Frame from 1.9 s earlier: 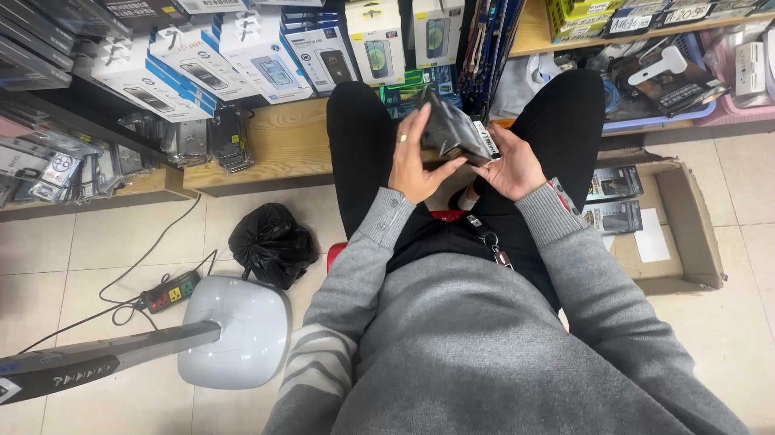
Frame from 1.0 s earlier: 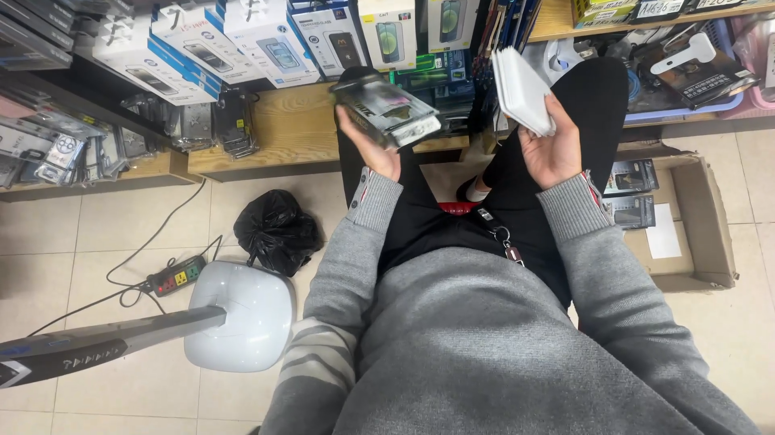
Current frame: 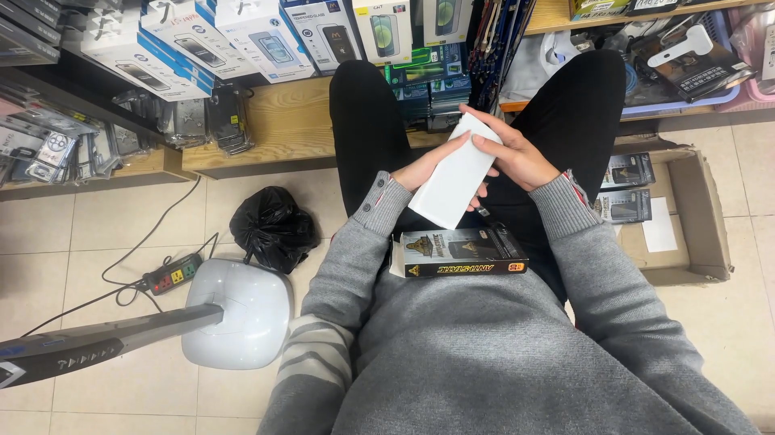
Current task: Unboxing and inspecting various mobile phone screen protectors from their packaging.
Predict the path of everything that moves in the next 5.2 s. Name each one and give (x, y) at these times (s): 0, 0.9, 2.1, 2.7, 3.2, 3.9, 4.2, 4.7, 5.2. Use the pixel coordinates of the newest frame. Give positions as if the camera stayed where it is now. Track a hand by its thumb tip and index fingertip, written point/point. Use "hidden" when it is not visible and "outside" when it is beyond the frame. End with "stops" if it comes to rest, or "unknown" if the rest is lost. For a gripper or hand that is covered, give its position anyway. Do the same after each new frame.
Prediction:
stack of white paper sleeves: (455, 173) (444, 130) (439, 127) (452, 142) (458, 151) (463, 154) (460, 149) (462, 161) (463, 168)
left hand: (461, 133)/(493, 172) (445, 92)/(430, 105) (429, 95)/(448, 108) (474, 120)/(460, 117) (480, 132)/(463, 123) (479, 132)/(461, 124) (473, 120)/(459, 123) (484, 151)/(471, 144) (504, 166)/(485, 156)
right hand: (476, 137)/(466, 106) (469, 133)/(465, 121) (474, 124)/(487, 100) (482, 116)/(491, 81) (483, 119)/(486, 109) (489, 114)/(489, 105) (509, 103)/(511, 102) (488, 114)/(488, 104) (490, 119)/(489, 119)

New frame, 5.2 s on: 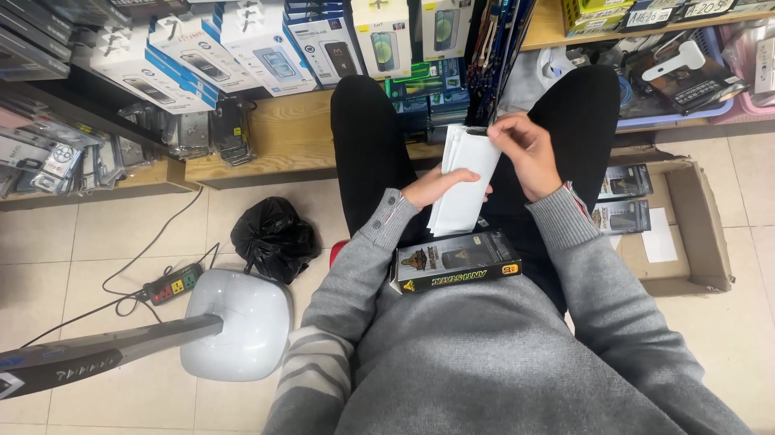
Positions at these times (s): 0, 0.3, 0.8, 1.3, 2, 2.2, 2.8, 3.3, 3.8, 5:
black screen protector with gold logo: (480, 132) (500, 120) (569, 99) (519, 119) (478, 92) (490, 96) (499, 107) (505, 108) (506, 112) (490, 98)
left hand: (503, 178)/(485, 167) (496, 172)/(495, 164) (479, 164)/(460, 133) (460, 136)/(476, 160) (453, 130)/(458, 122) (457, 134)/(464, 124) (467, 143)/(474, 130) (467, 145)/(479, 134) (468, 147)/(481, 139) (461, 138)/(466, 126)
right hand: (490, 132)/(489, 132) (500, 114)/(499, 114) (619, 84)/(618, 91) (552, 96)/(555, 104) (481, 145)/(460, 126) (499, 130)/(470, 125) (496, 127)/(483, 99) (519, 116)/(496, 99) (505, 122)/(504, 86) (498, 128)/(490, 94)

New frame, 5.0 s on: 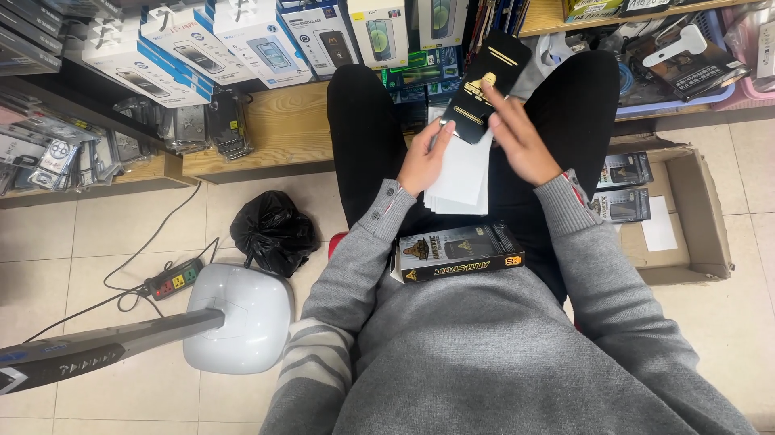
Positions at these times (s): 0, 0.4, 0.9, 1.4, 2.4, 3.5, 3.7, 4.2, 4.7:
black screen protector with gold logo: (484, 87) (468, 75) (498, 97) (480, 84) (497, 98) (504, 105) (494, 95) (503, 100) (505, 105)
left hand: (456, 127)/(461, 116) (444, 120)/(449, 111) (460, 136)/(472, 132) (446, 125)/(460, 120) (456, 132)/(467, 121) (465, 139)/(480, 128) (458, 132)/(468, 123) (468, 137)/(479, 128) (465, 141)/(479, 132)
right hand: (493, 117)/(484, 82) (480, 136)/(458, 130) (546, 86)/(545, 54) (476, 138)/(460, 109) (495, 116)/(492, 78) (509, 103)/(511, 68) (471, 140)/(463, 110) (507, 107)/(490, 101) (521, 97)/(532, 58)

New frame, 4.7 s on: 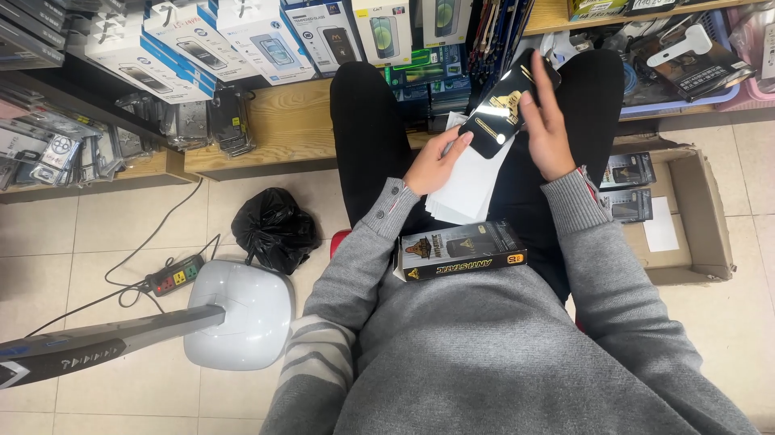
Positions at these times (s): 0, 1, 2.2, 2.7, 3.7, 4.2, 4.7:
stack of white paper sleeves: (466, 173) (462, 161) (459, 157) (466, 173) stops
black screen protector with gold logo: (509, 103) (488, 81) (473, 75) (503, 99) (490, 85) (503, 101) (496, 93)
left hand: (469, 139)/(482, 130) (458, 122)/(464, 112) (448, 121)/(454, 112) (466, 137)/(477, 126) (460, 123)/(467, 112) (466, 138)/(480, 134) (461, 132)/(469, 122)
right hand: (525, 95)/(537, 56) (515, 108)/(491, 109) (484, 137)/(467, 128) (541, 86)/(550, 51) (498, 124)/(479, 118) (528, 94)/(541, 55) (475, 149)/(463, 119)

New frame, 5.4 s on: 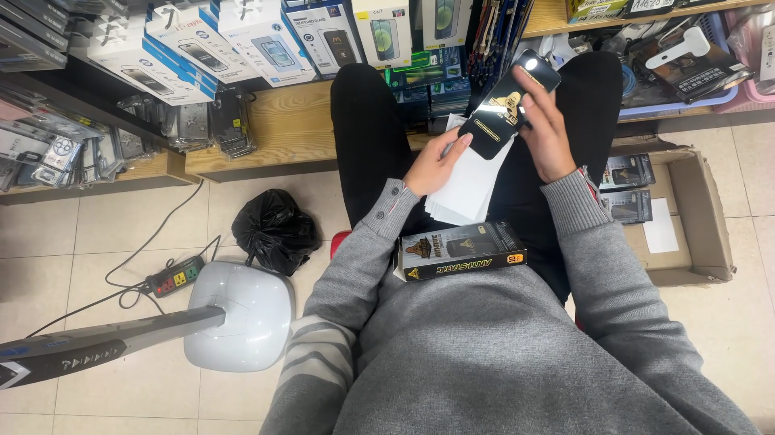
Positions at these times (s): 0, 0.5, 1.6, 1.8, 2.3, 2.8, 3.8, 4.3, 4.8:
stack of white paper sleeves: (466, 174) (464, 172) (466, 172) (462, 166) (459, 159) (466, 173) (461, 162) (466, 175) (460, 167)
black screen protector with gold logo: (509, 104) (505, 101) (502, 101) (493, 89) (477, 76) (502, 98) (485, 81) (506, 104) (489, 89)
left hand: (471, 140)/(484, 132) (466, 138)/(478, 132) (466, 137)/(479, 130) (458, 130)/(471, 126) (450, 122)/(456, 111) (468, 139)/(478, 128) (456, 121)/(463, 110) (468, 141)/(482, 133) (459, 129)/(465, 118)
right hand: (526, 95)/(516, 67) (493, 120)/(496, 79) (536, 90)/(542, 56) (506, 111)/(499, 78) (498, 121)/(467, 126) (564, 82)/(547, 53) (502, 122)/(476, 125) (545, 88)/(549, 53) (476, 139)/(470, 100)

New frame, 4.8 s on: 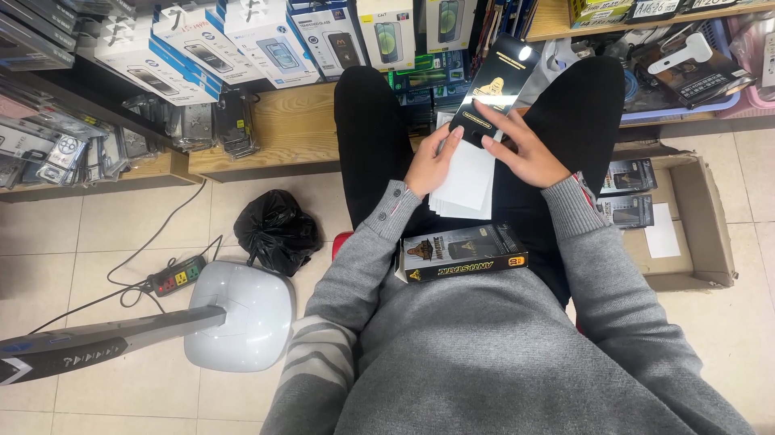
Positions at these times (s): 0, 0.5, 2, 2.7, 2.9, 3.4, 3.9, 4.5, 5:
black screen protector with gold logo: (493, 92) (500, 96) (509, 104) (509, 108) (504, 103) (507, 101) (509, 109) (485, 86) (507, 102)
left hand: (462, 132)/(469, 120) (466, 133)/(472, 122) (473, 140)/(484, 130) (471, 142)/(484, 137) (471, 141)/(482, 132) (471, 139)/(481, 129) (473, 143)/(485, 134) (456, 126)/(463, 115) (470, 140)/(479, 130)
right hand: (479, 141)/(473, 102) (499, 124)/(476, 118) (505, 116)/(481, 119) (516, 105)/(518, 69) (494, 126)/(485, 97) (491, 127)/(473, 123) (546, 90)/(551, 57) (479, 146)/(462, 125) (538, 96)/(523, 70)

